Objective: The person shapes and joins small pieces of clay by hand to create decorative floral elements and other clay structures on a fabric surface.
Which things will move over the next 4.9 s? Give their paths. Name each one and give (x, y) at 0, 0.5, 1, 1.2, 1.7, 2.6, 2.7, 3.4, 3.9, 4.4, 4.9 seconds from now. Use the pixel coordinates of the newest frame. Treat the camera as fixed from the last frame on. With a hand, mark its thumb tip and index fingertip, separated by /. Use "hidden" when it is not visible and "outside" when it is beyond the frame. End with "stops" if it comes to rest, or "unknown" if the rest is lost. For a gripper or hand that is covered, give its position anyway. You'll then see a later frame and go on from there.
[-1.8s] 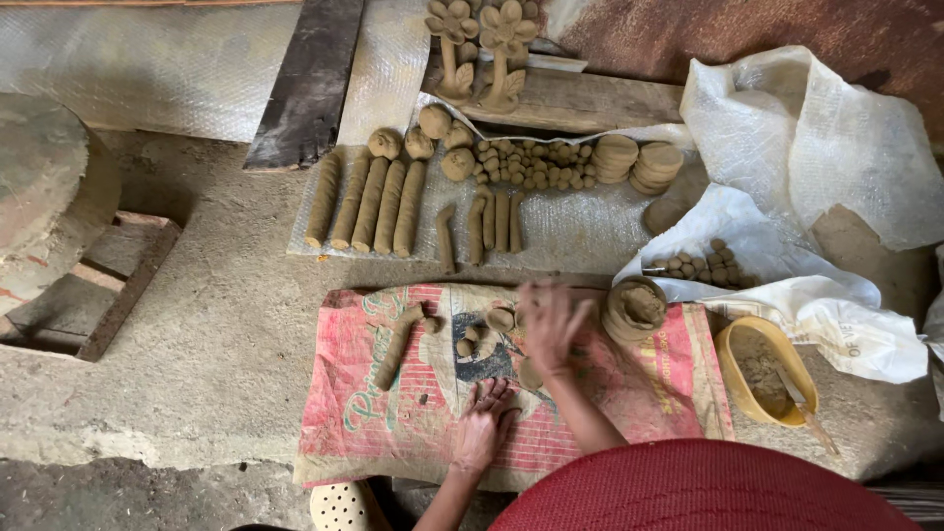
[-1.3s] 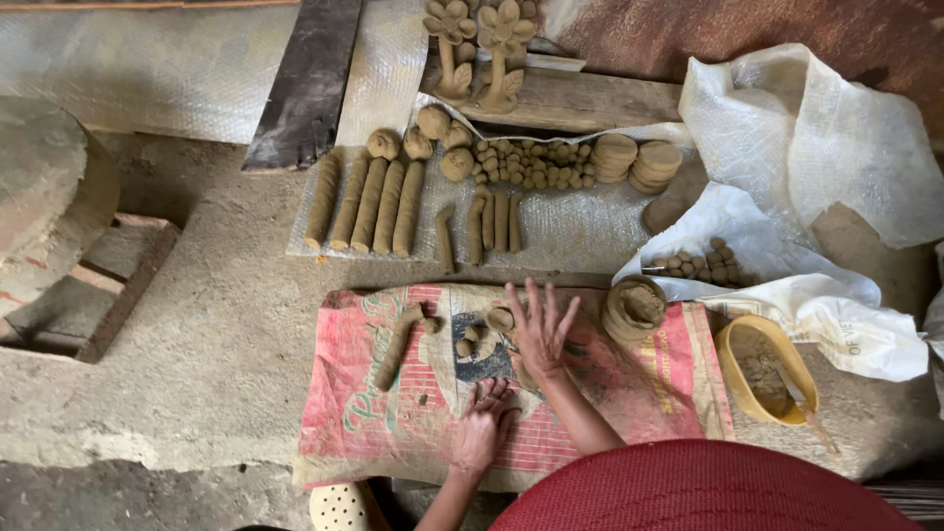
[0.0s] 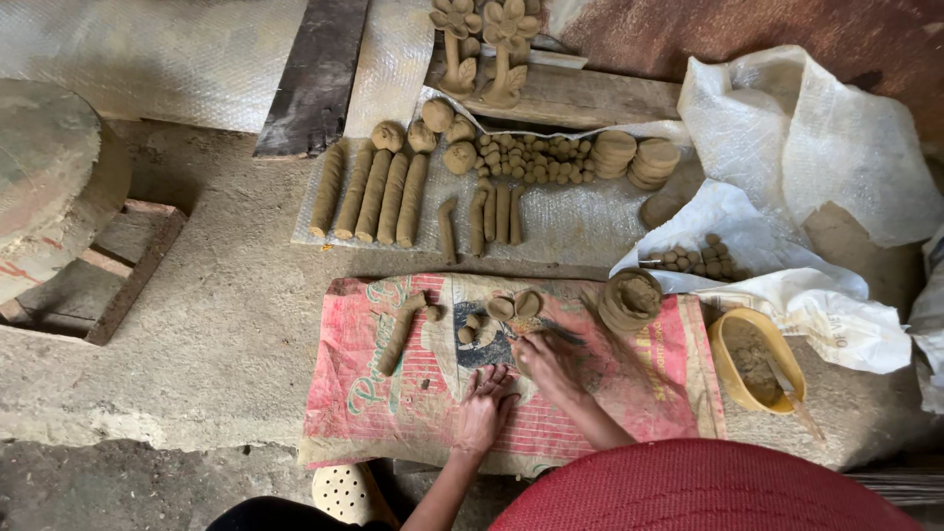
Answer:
clay petal piece: (522, 360) (524, 363) (528, 367) (511, 396) (498, 412) (485, 406) (483, 407) (483, 413) (541, 369) (541, 346) (542, 335)
left hand: (514, 396)/(509, 376) (515, 399)/(510, 380) (536, 422)/(496, 333) (538, 425)/(512, 340) (524, 421)/(512, 354) (515, 406)/(499, 352) (511, 410)/(498, 355) (516, 408)/(510, 378) (530, 418)/(499, 341) (492, 330)/(504, 310) (507, 331)/(530, 311)
right hand: (534, 355)/(521, 340) (523, 377)/(523, 351) (529, 362)/(524, 346) (514, 377)/(504, 358) (498, 402)/(496, 381) (500, 391)/(499, 378) (500, 390)/(499, 377) (496, 390)/(495, 379) (547, 362)/(532, 343) (538, 365)/(543, 335) (538, 351)/(548, 323)

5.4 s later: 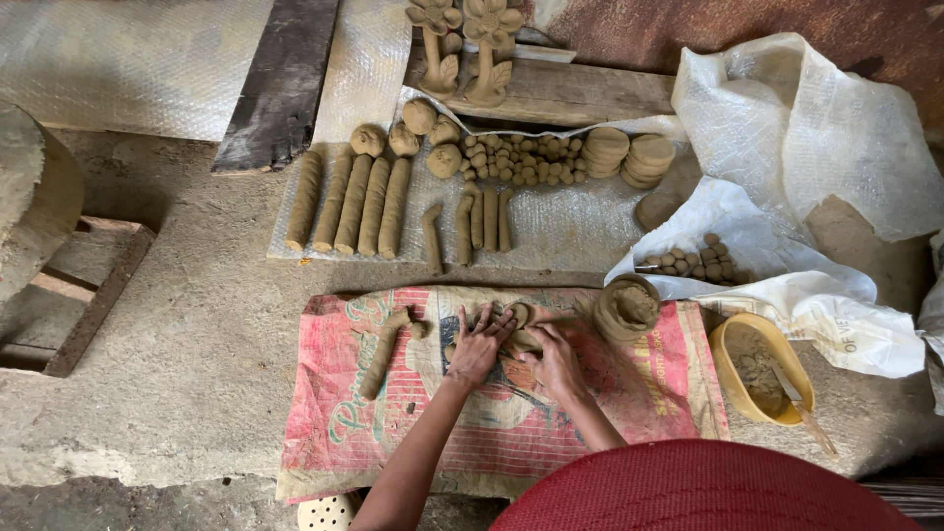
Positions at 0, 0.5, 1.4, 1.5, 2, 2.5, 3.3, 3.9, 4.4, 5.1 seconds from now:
clay ball shaped into a petal: (451, 352) (451, 352) (459, 363) (460, 364) hidden hidden hidden (480, 390) stops
left hand: (496, 343)/(515, 317) (506, 344)/(514, 317) (456, 355)/(441, 325) (458, 349)/(450, 329) (479, 358)/(507, 343) (454, 349)/(484, 333) (440, 426)/(448, 407) (449, 431)/(447, 407) (461, 434)/(451, 411) (468, 437)/(447, 402)
right hand: (523, 356)/(530, 326) (519, 356)/(528, 323) (486, 390)/(491, 377) (485, 386)/(492, 370) (455, 382)/(472, 324) (457, 394)/(457, 355) (426, 383)/(433, 318) (428, 343)/(443, 297) (421, 368)/(423, 328) (472, 313)/(444, 300)

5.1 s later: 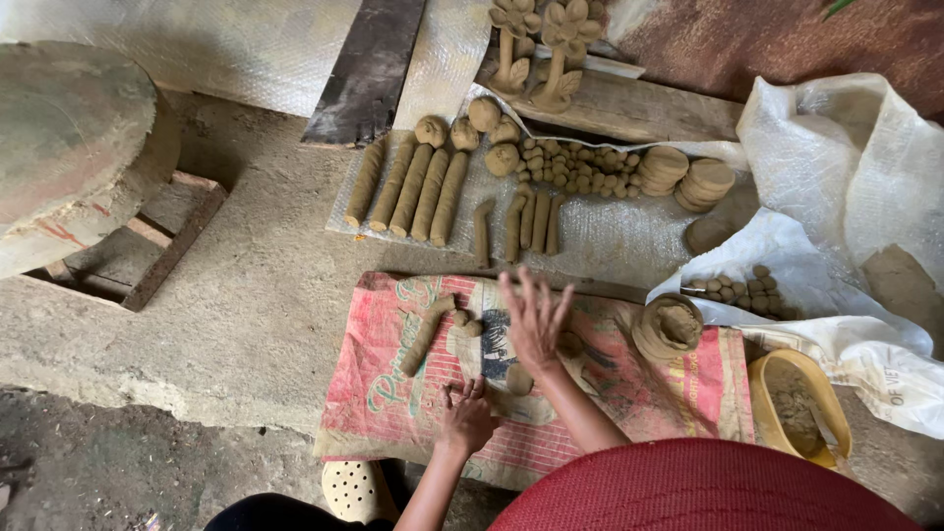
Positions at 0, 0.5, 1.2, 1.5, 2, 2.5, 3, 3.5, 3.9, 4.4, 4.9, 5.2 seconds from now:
clay ball shaped into a petal: (519, 379) (518, 380) (515, 380) (513, 378) (511, 375) (524, 376) (522, 480) (508, 492) (506, 496) (512, 470) (532, 401) (533, 362)
left hand: (502, 420)/(485, 383) (505, 426)/(484, 390) (486, 431)/(478, 394) (480, 438)/(470, 402) (482, 453)/(470, 419) (547, 504)/(542, 469) (550, 508)/(555, 435) (521, 497)/(544, 436) (525, 502)/(542, 445) (541, 470)/(537, 430) (531, 416)/(526, 378) (527, 384)/(521, 342)
right hand: (521, 302)/(498, 284) (512, 324)/(484, 305) (516, 321)/(487, 298) (512, 337)/(486, 310) (507, 367)/(509, 352) (517, 364)/(514, 350) (520, 455)/(509, 433) (509, 472)/(495, 448) (499, 473)/(493, 438) (527, 448)/(519, 432) (549, 370)/(542, 361) (573, 350)/(580, 321)

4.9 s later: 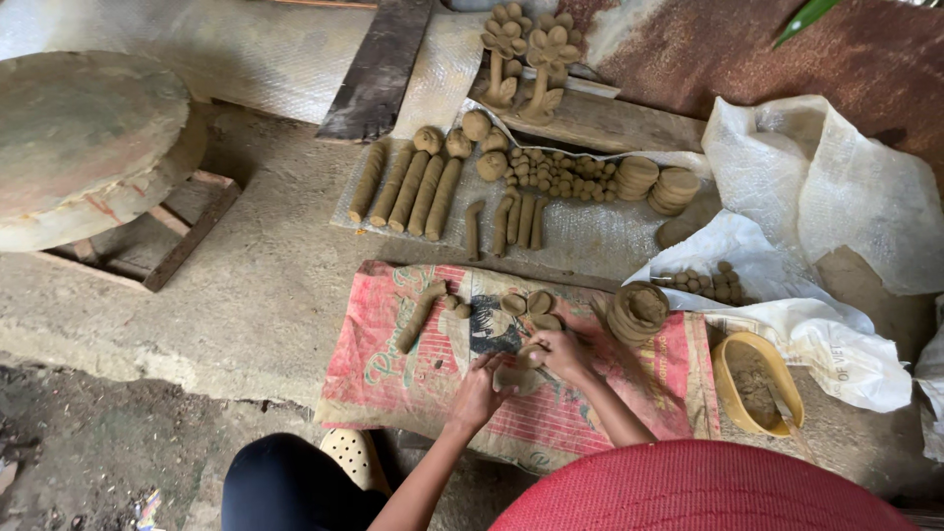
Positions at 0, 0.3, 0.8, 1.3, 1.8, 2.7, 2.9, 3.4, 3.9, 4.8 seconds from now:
clay ball shaped into a petal: (513, 376) (515, 348) (522, 342) (530, 334) stops
clay ball shaped into a petal: (462, 311) (462, 311) (462, 311) (462, 311) (462, 311) (462, 311) (462, 311) (468, 318) (485, 339) hidden
left hand: (513, 392)/(509, 358) (510, 369)/(505, 330) (526, 367)/(520, 326) (543, 348)/(520, 315) (530, 351)/(525, 330) (531, 352)/(530, 323) (512, 354)/(500, 327) (445, 353)/(439, 338) (459, 360)/(451, 345) (462, 357)/(451, 345)
right hand: (530, 355)/(525, 347) (552, 338)/(559, 311) (549, 339)/(555, 310) (551, 338)/(552, 307) (550, 337)/(547, 321) (548, 336)/(546, 319) (551, 323)/(561, 311) (461, 326)/(466, 310) (470, 304)/(478, 273) (447, 317)/(452, 275)

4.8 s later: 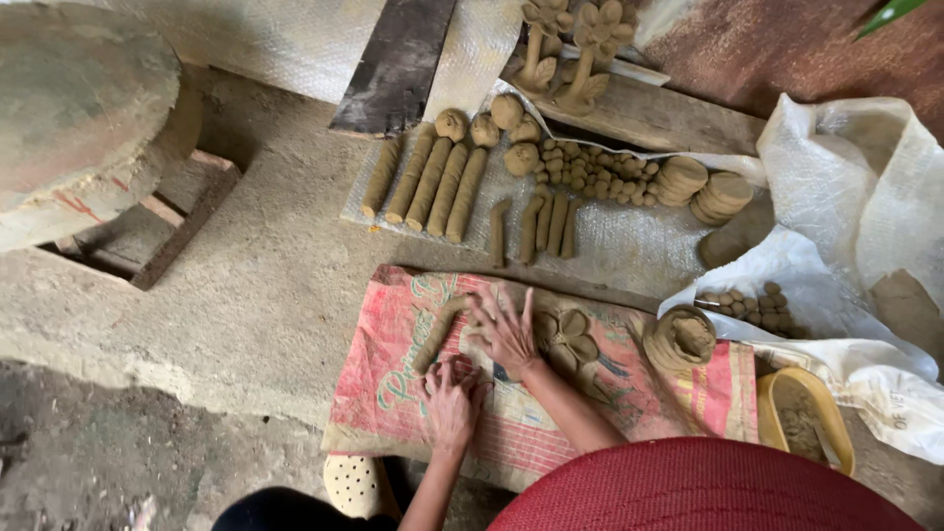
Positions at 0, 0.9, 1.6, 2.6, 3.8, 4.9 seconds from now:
clay ball shaped into a petal: hidden (516, 379) hidden (523, 373) (520, 438) (508, 416)
left hand: (488, 386)/(476, 370) (491, 390)/(478, 374) (488, 388)/(476, 371) (508, 473)/(507, 451) (536, 467)/(562, 410) (532, 443)/(542, 384)
right hand: (473, 341)/(481, 295) (517, 310)/(506, 288) (503, 323)/(483, 300) (522, 388)/(519, 369) (509, 445)/(504, 419) (512, 414)/(510, 395)

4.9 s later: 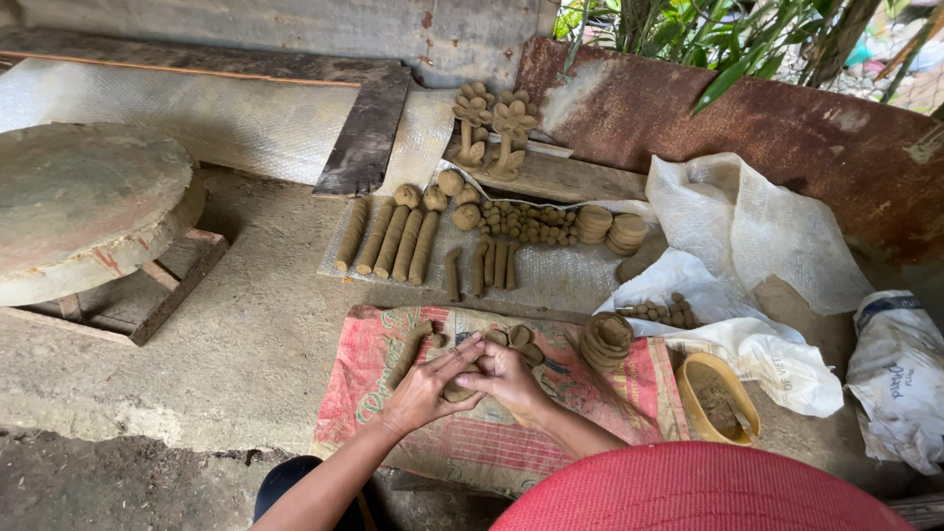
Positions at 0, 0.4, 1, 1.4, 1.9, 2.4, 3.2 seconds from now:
clay ball shaped into a petal: (459, 388) (451, 389) (451, 388) (478, 360) (477, 368) (483, 358) (496, 357)
left hand: (478, 397)/(479, 343) (475, 399)/(473, 352) (475, 394)/(475, 358) (491, 386)/(495, 340) (486, 377)/(476, 346) (494, 368)/(482, 347) (505, 375)/(501, 357)
right hand: (461, 380)/(458, 366) (457, 377)/(471, 349) (461, 377)/(478, 346) (493, 351)/(500, 340) (526, 359)/(523, 360) (520, 387)/(519, 385) (526, 390)/(525, 369)

